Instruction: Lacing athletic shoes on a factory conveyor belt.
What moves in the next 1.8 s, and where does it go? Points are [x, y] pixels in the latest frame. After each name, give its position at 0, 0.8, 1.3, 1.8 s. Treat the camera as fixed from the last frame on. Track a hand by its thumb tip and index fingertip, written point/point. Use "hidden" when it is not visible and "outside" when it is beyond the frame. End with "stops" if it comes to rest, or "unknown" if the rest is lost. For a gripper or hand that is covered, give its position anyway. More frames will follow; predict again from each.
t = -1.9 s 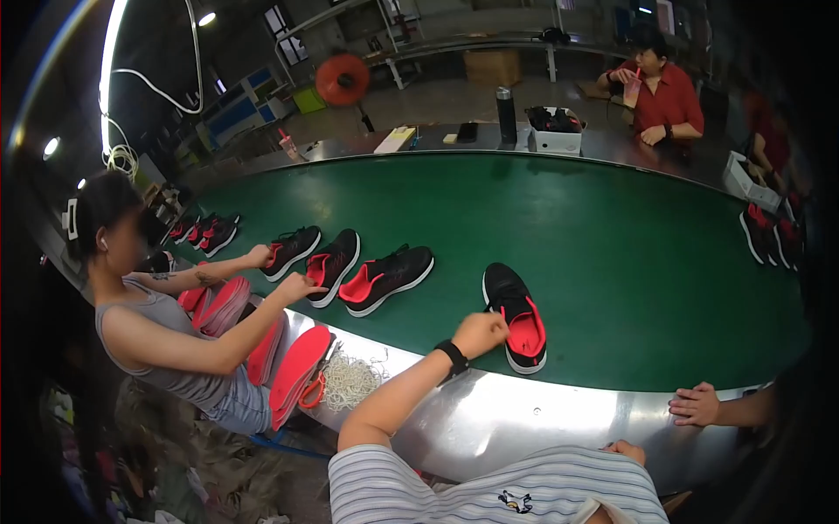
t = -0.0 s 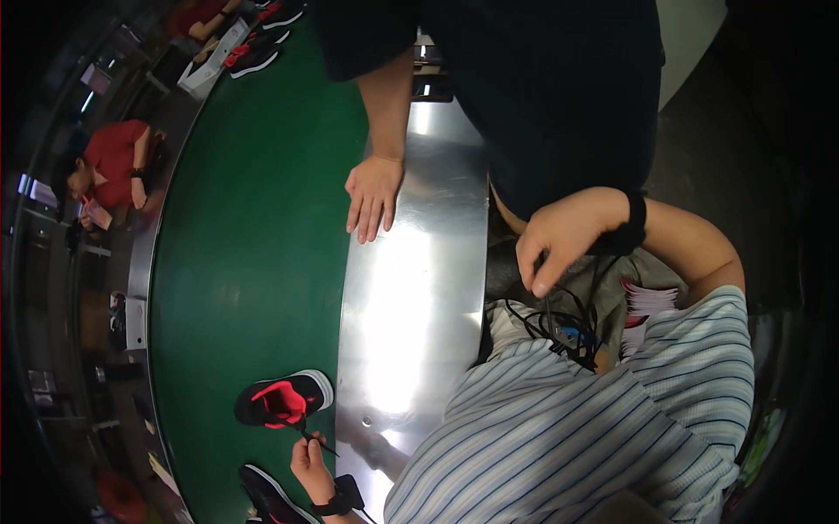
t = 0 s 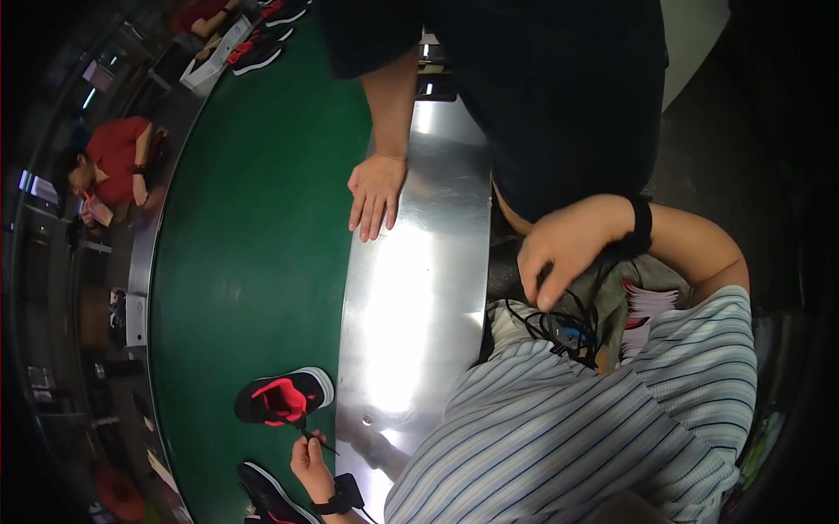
black sneaker with red lining: [285, 397] [275, 403] [268, 404] [279, 372]
left hand: [313, 442]/[316, 436] [327, 419]/[327, 415] [294, 396]/[303, 396] [297, 363]/[270, 359]
right hand: [544, 309]/[538, 298] [465, 362]/[452, 349] [300, 381]/[287, 382] [271, 374]/[272, 367]

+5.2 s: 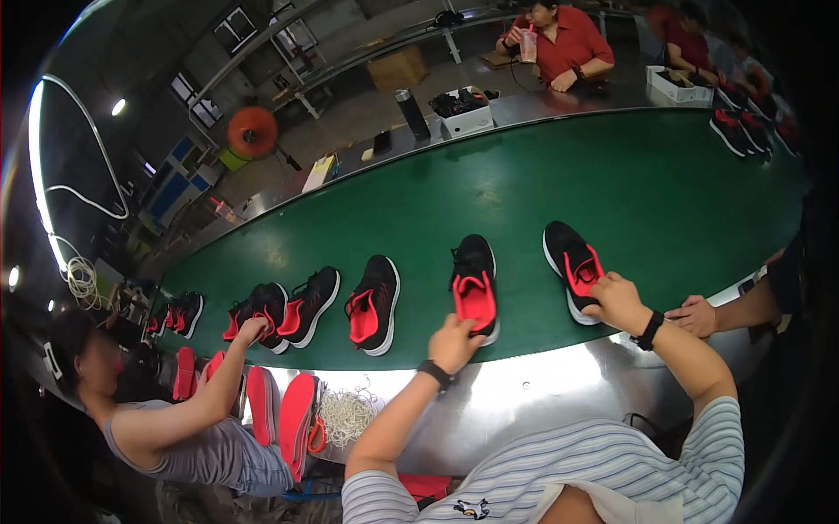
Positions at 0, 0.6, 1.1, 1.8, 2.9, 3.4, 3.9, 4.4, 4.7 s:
black sneaker with red lining: [574, 271] [604, 269] stops
black sneaker with red lining: [475, 288] [509, 298] [514, 296] [531, 292] [561, 300] stops
left hand: [479, 337]/[470, 324] [500, 365]/[498, 341] [515, 273]/[500, 268] [533, 292]/[540, 278] [475, 340]/[486, 314] [454, 355]/[463, 330] outside/[440, 519] outside outside
right hand: [588, 316]/[598, 300] [483, 281]/[480, 274] [536, 296]/[540, 288] [534, 313]/[530, 309] outside [621, 512]/[637, 485] [675, 347]/[667, 347] [650, 347]/[640, 345] [624, 368]/[615, 363]

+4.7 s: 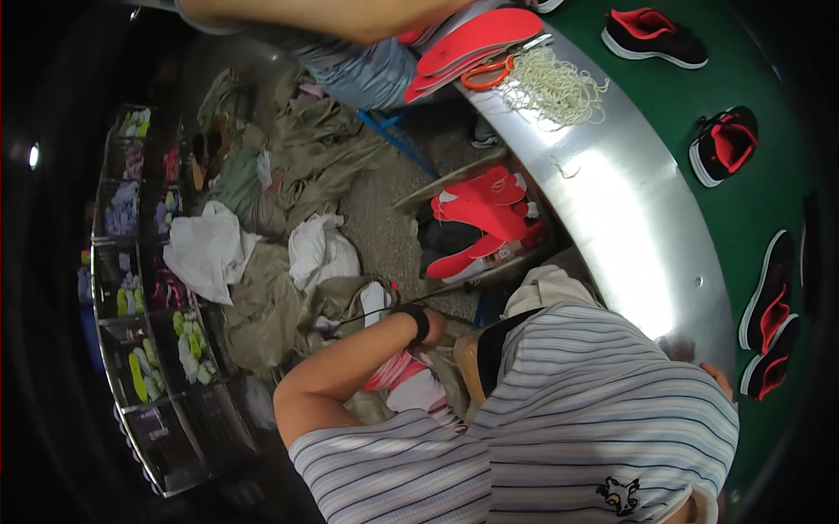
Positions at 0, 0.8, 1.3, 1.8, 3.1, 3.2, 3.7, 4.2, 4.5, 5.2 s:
black sneaker with red lining: [724, 145] [748, 158] [797, 184] [784, 195] hidden hidden hidden hidden hidden hidden
black sneaker with red lining: [654, 39] [654, 39] [654, 39] [654, 39] [741, 162] [746, 181] [762, 200] [752, 212] [751, 213] [787, 259]
left hand: [431, 353]/[427, 349] [703, 138]/[705, 125] [736, 168]/[728, 169] [753, 142]/[743, 131] [722, 217]/[726, 197] [722, 254]/[734, 230] [733, 166]/[732, 161] [756, 184]/[750, 169] [767, 215]/[769, 210] [698, 107]/[710, 87]
right hand: [709, 384]/[708, 368] [745, 201]/[745, 188] [736, 192]/[743, 185] [733, 221]/[734, 226] [750, 166]/[769, 142] [736, 144]/[751, 119] [777, 210]/[780, 196] [751, 244]/[750, 236] [746, 218]/[744, 219] [756, 294]/[768, 288]

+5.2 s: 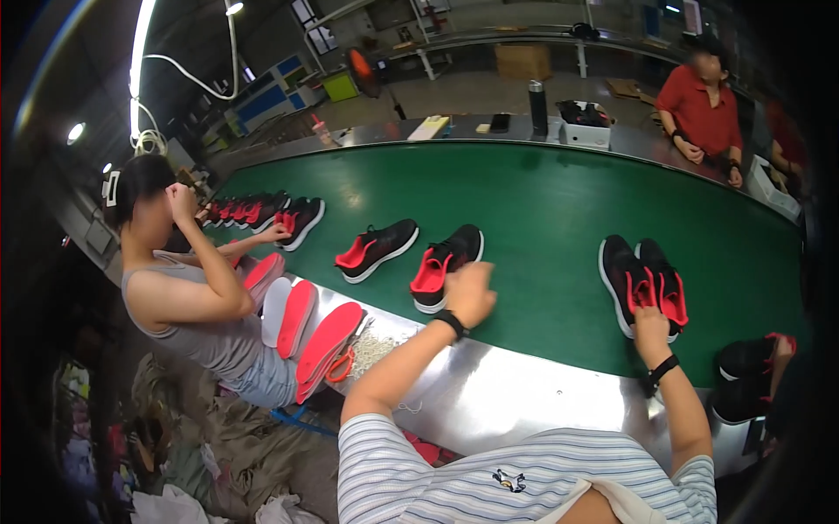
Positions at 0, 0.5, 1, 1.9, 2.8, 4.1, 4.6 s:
black sneaker with red lining: [447, 267] [535, 272] [545, 294] [575, 307] [652, 283] [677, 293] [677, 293]
black sneaker with red lining: [376, 250] [376, 250] [376, 250] [376, 250] [411, 253] [593, 307] [581, 308]
left hand: [488, 296]/[488, 272] [542, 310]/[539, 303] [519, 285]/[517, 277] [543, 271]/[545, 268] [405, 279]/[390, 257] [558, 285]/[559, 281] [577, 276]/[572, 272]
right hand: [630, 328]/[633, 314] [553, 304]/[556, 281] [550, 335]/[554, 308] [562, 330]/[564, 327] [616, 329]/[618, 318] [582, 294]/[585, 282] [568, 322]/[570, 322]

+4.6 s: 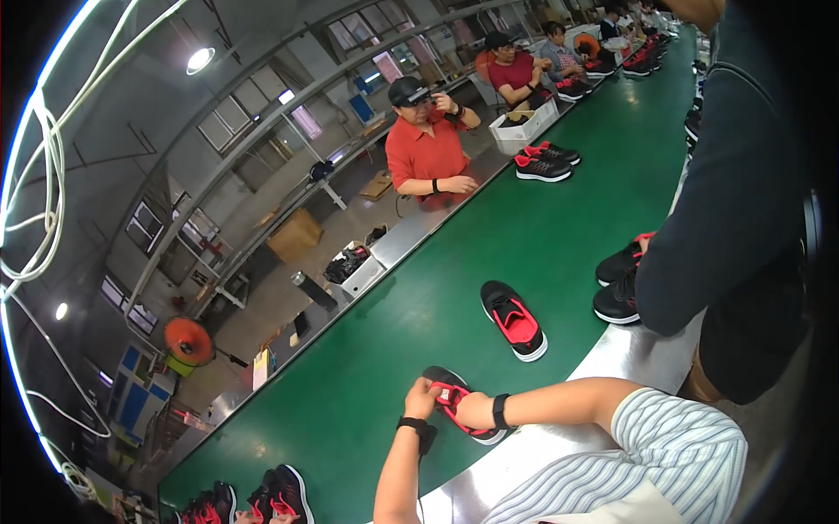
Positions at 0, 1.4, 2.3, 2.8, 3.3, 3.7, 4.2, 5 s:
black sneaker with red lining: [463, 405] [498, 336] hidden hidden hidden hidden hidden hidden
black sneaker with red lining: [288, 495] [288, 495] [288, 495] [288, 495] [288, 495] [320, 476] [414, 437] [445, 412]
left hand: [442, 384]/[438, 384] [502, 510]/[462, 464] [498, 505]/[457, 459] [497, 502]/[459, 457] [376, 484]/[353, 477] [346, 479]/[346, 479] [461, 422]/[463, 414] [409, 425]/[413, 426]
right hand: [469, 417]/[472, 414] [535, 396]/[513, 368] [552, 438]/[523, 412] [552, 443]/[525, 414] [554, 448]/[529, 417] [555, 448]/[532, 415] [551, 456]/[528, 424] [521, 458]/[504, 427]

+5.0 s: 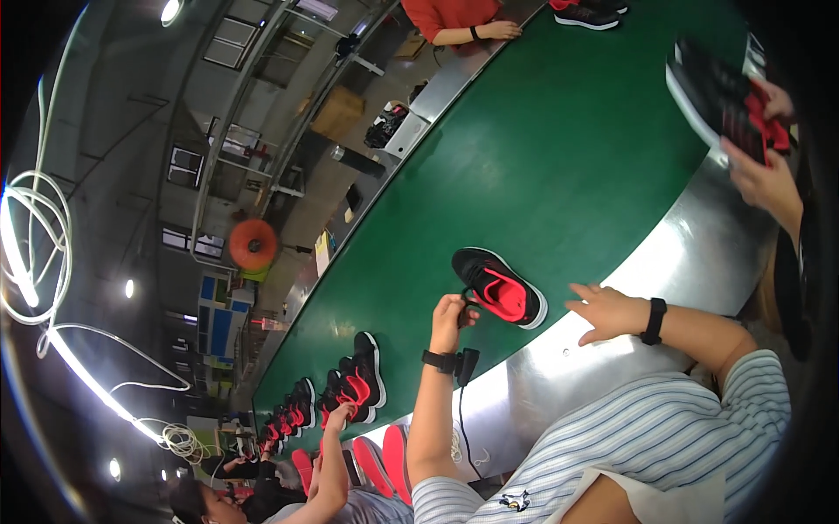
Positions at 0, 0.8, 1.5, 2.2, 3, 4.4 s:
black sneaker with red lining: [499, 287] [500, 283] [508, 279] [489, 304] [494, 264] [494, 264]
black sneaker with red lining: [367, 371] [367, 371] [367, 371] [392, 347] [516, 278] [534, 265]
left hand: [465, 299]/[469, 300] [513, 278]/[501, 266] [505, 270]/[503, 254] [399, 375]/[393, 373] [562, 312]/[544, 274] [533, 258]/[533, 245]
right hand: [581, 344]/[565, 304] [547, 301]/[533, 300] [530, 292]/[527, 286] [573, 290]/[565, 281] [536, 259]/[511, 247] [541, 283]/[540, 281]

